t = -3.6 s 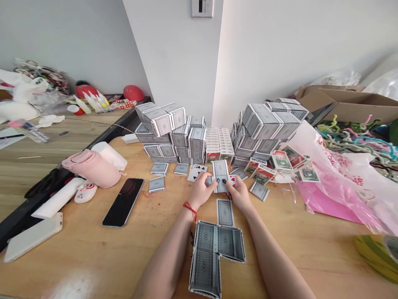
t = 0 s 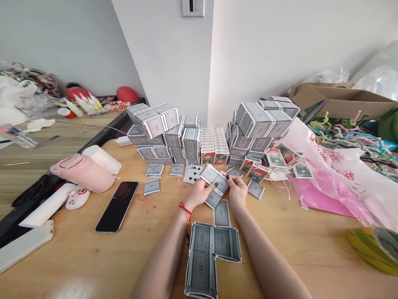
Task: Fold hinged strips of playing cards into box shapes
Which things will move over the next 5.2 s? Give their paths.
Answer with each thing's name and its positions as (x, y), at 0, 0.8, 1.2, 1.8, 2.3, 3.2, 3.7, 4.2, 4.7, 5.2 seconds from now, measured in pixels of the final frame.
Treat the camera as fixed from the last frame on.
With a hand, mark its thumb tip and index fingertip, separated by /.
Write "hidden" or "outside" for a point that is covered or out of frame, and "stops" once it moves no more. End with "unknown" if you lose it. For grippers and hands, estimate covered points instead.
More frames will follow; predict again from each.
hinged strip of folded grey-backed cards: (215, 184) (213, 184) (212, 186) (210, 188) (210, 188) (211, 184) (215, 176) (217, 176) (222, 176) (215, 177)
left hand: (218, 185)/(219, 181) (214, 184)/(216, 180) (215, 188)/(217, 182) (215, 190)/(217, 184) (214, 188)/(216, 184) (213, 185)/(215, 181) (189, 172)/(198, 173) unknown
right hand: (227, 176)/(227, 179) (229, 175)/(224, 179) (221, 180)/(215, 181) (218, 184)/(214, 186) (218, 181)/(219, 193) (225, 178)/(228, 192) (229, 175)/(231, 189) (230, 174)/(233, 187) (231, 176)/(230, 180) (227, 176)/(229, 181)

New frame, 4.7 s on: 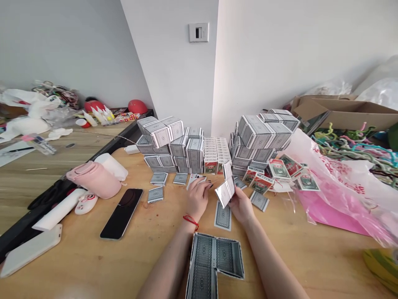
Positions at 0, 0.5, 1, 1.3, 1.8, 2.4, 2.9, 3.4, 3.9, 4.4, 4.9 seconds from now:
hinged strip of folded grey-backed cards: (225, 186) (218, 187) (212, 197) (208, 193) (192, 184) (190, 182) (190, 181) (192, 181) (195, 181) (198, 182) (200, 183)
black clubs playing card: (199, 182) hidden hidden hidden (217, 188) (223, 189) (219, 193) (218, 194) (217, 195) (219, 198) (220, 199)
right hand: (234, 186)/(233, 190) (230, 186)/(232, 191) (223, 185)/(225, 192) (224, 186)/(228, 187) (221, 194)/(224, 181) (225, 192)/(224, 189) (220, 195)/(220, 193) (219, 195)/(218, 195) (218, 196)/(218, 200) stops

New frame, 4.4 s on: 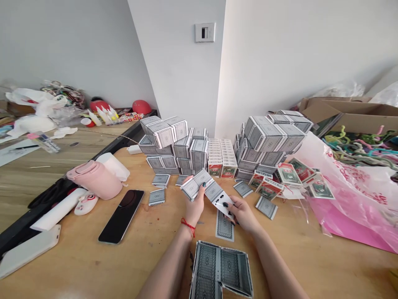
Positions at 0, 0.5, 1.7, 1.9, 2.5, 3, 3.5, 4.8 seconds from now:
hinged strip of folded grey-backed cards: (201, 185) (204, 187) (208, 202) (208, 210) (210, 209) (210, 209) (210, 209) (215, 211)
black clubs playing card: (224, 203) (226, 204) (234, 198) (231, 197) (231, 196) (230, 195) hidden (231, 194)
left hand: (203, 186)/(193, 178) (205, 187)/(196, 178) (184, 183)/(195, 176) (205, 197)/(208, 183) (210, 201)/(211, 188) (211, 198)/(212, 189) (213, 198)/(213, 189) (216, 197)/(219, 191)
right hand: (224, 203)/(223, 206) (224, 202)/(225, 206) (232, 198)/(231, 197) (230, 197)/(229, 200) (232, 193)/(233, 202) (230, 194)/(232, 203) unknown

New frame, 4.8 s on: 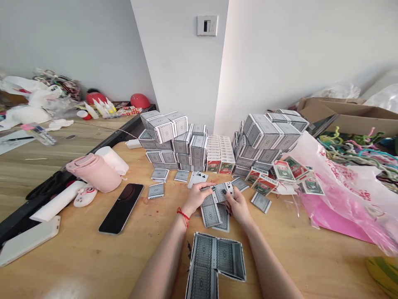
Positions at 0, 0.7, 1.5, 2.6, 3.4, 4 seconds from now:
hinged strip of folded grey-backed cards: (212, 204) (216, 200) (228, 189) stops
black clubs playing card: (228, 189) (210, 176) (209, 183) (211, 190) hidden hidden
left hand: (214, 191)/(216, 186) (208, 186)/(209, 177) (210, 184)/(213, 179) (212, 189)/(214, 188) (214, 185)/(213, 195) (214, 187)/(210, 199)

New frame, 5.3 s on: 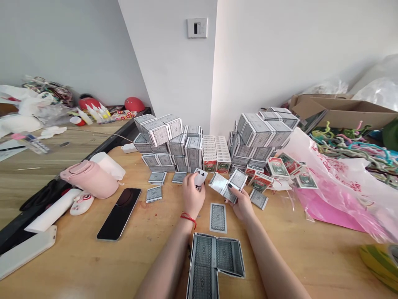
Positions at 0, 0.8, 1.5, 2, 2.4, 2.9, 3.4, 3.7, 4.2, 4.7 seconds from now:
hinged strip of folded grey-backed cards: (228, 186) (226, 186) (214, 179) (217, 196) (203, 184) (203, 184) (203, 184) stops
four of clubs playing card: (200, 177) (219, 178) (230, 182) (229, 183) (232, 181) (231, 182) stops
left hand: (202, 185)/(199, 174) (216, 196)/(212, 175) (204, 184)/(199, 175) (220, 200)/(220, 189) (210, 187)/(209, 184) (208, 185)/(208, 182) (207, 183)/(207, 182) (202, 181)/(203, 185) (202, 180)/(202, 185) (201, 180)/(203, 179)
right hand: (230, 187)/(230, 185) (229, 188)/(228, 189) (234, 187)/(237, 179) (230, 188)/(229, 184) (234, 187)/(237, 185) (233, 187)/(237, 185) (231, 188)/(235, 179) stops

